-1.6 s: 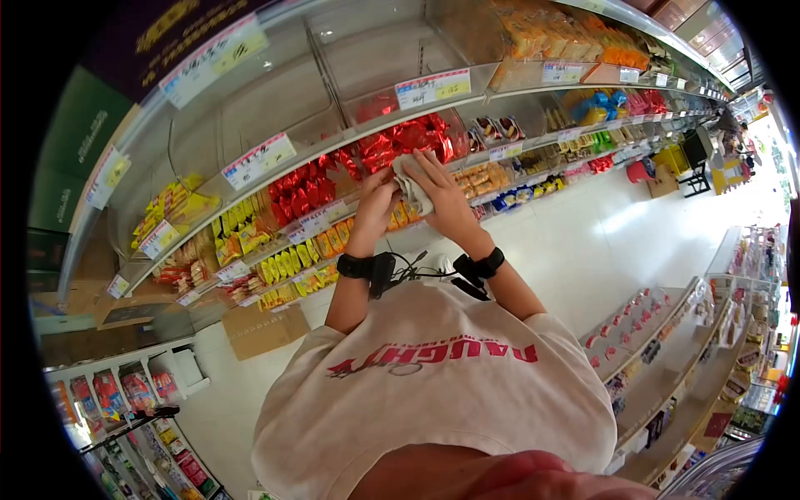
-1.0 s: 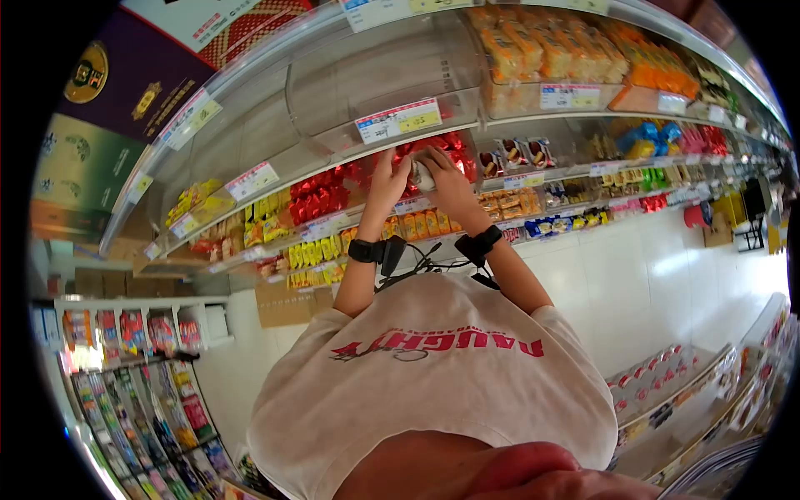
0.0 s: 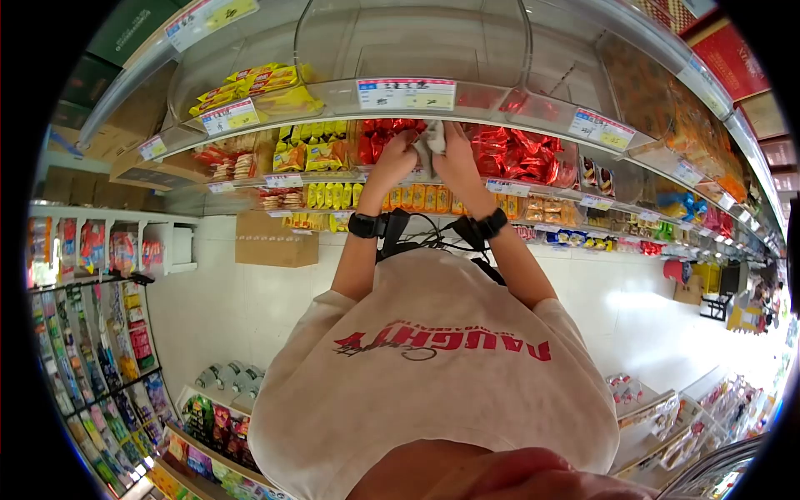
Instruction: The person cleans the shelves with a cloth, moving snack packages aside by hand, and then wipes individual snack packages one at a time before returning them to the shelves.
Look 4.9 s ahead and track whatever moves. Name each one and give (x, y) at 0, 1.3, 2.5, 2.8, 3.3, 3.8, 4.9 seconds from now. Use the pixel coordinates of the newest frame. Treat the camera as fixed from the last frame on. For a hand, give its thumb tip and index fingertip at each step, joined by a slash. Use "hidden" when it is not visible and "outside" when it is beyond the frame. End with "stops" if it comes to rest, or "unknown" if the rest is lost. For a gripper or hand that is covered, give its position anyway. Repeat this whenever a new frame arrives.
grey cleaning cloth: (430, 145) (449, 153) (594, 277) (588, 293) (545, 279) (528, 289) (432, 270)
red foil snack packet: hidden (415, 138) (575, 260) (575, 276) (525, 249) (491, 265) (409, 239)
left hand: (414, 148)/(421, 134) (410, 142)/(411, 136) (570, 275)/(568, 245) (573, 287)/(579, 271) (522, 259)/(518, 238) (494, 262)/(495, 250) (392, 235)/(412, 221)
right hand: (428, 138)/(435, 119) (432, 150)/(439, 147) (597, 269)/(594, 253) (582, 292)/(571, 281) (554, 268)/(545, 246) (527, 275)/(529, 257) (419, 257)/(424, 248)

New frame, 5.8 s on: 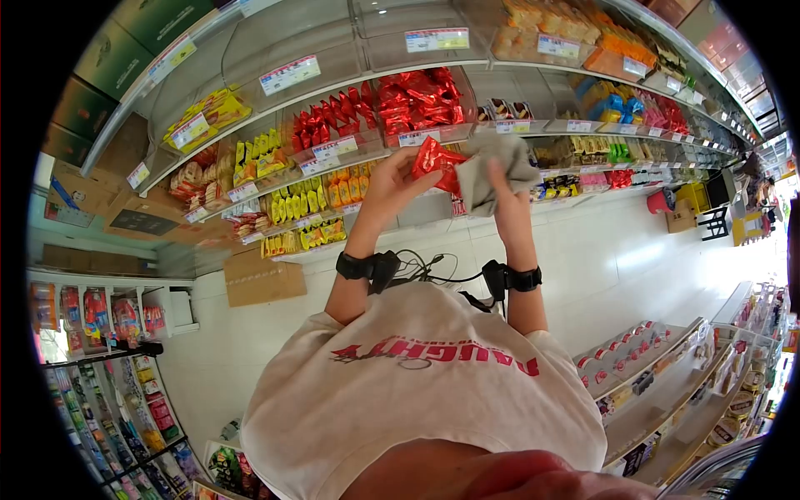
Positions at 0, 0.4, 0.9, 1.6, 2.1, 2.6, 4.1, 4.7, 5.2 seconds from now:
grey cleaning cloth: (495, 172) (534, 184) (518, 179) (468, 146) (422, 128) (458, 139) (409, 99) (328, 129) (331, 121)
red foil snack packet: (439, 165) (488, 173) (480, 174) (426, 163) (395, 159) (413, 126) hidden hidden hidden
left hand: (437, 174)/(432, 153) (488, 180)/(476, 153) (484, 182)/(468, 153) (431, 163)/(424, 143) (395, 168)/(392, 158) (408, 129)/(406, 124) (332, 121)/(338, 123) (321, 130)/(324, 130) (305, 121)/(311, 125)
right hand: (493, 162)/(491, 152) (524, 183)/(519, 175) (510, 182)/(506, 176) (456, 145)/(454, 144) (411, 134)/(420, 128) (459, 121)/(453, 123) (402, 100)/(398, 87) (329, 143)/(337, 133) (330, 134)/(334, 117)

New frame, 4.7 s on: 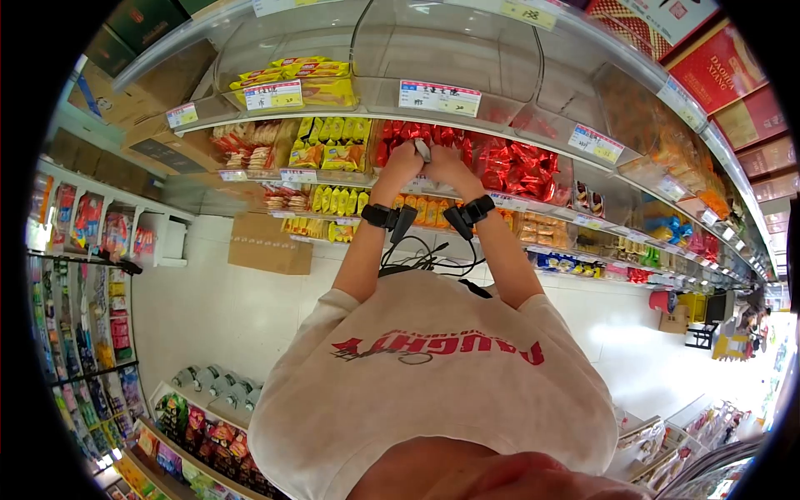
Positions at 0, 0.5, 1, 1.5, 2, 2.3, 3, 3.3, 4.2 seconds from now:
grey cleaning cloth: (422, 151) (433, 147) (439, 165) (485, 187) (531, 227) (580, 254) (588, 266) (549, 255) (450, 259)
red foil snack packet: hidden hidden (413, 149) (448, 174) (511, 198) (543, 232) (556, 252) (524, 236) (441, 233)
left hand: (419, 152)/(418, 151) (409, 139)/(409, 142) (406, 134)/(409, 134) (440, 164)/(448, 158) (513, 189)/(513, 181) (553, 231)/(548, 221) (558, 262)/(551, 227) (528, 251)/(517, 219) (444, 250)/(448, 231)
right hand: (419, 169)/(429, 159) (427, 162)/(436, 144) (432, 171)/(434, 145) (468, 170)/(468, 169) (525, 233)/(537, 209) (574, 247)/(571, 241) (605, 260)/(592, 242) (555, 258)/(545, 236) (462, 247)/(455, 237)

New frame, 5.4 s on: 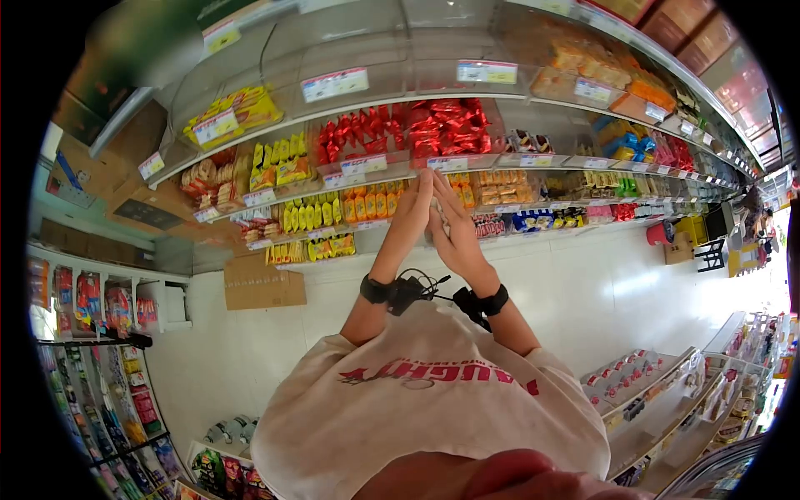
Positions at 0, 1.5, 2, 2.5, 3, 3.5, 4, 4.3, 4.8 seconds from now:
grey cleaning cloth: (439, 215) (471, 169) (450, 177) (460, 179) (474, 143) (470, 124) (429, 127) (428, 121) (364, 143)
red foil snack packet: hidden (454, 160) (423, 160) (438, 148) (452, 129) (440, 132) hidden hidden hidden
left hand: (428, 172)/(443, 178) (450, 149)/(447, 146) (418, 151)/(424, 153) (444, 148)/(444, 144) (466, 126)/(449, 121) (445, 123)/(433, 113) (417, 131)/(418, 124) (368, 133)/(369, 126) (351, 124)/(353, 118)
right hand: (434, 212)/(432, 180) (485, 167)/(484, 143) (448, 166)/(444, 167) (456, 165)/(454, 168) (469, 135)/(467, 136) (476, 137)/(473, 114) (433, 133)/(430, 116) (427, 125)/(422, 120) (362, 125)/(361, 116)

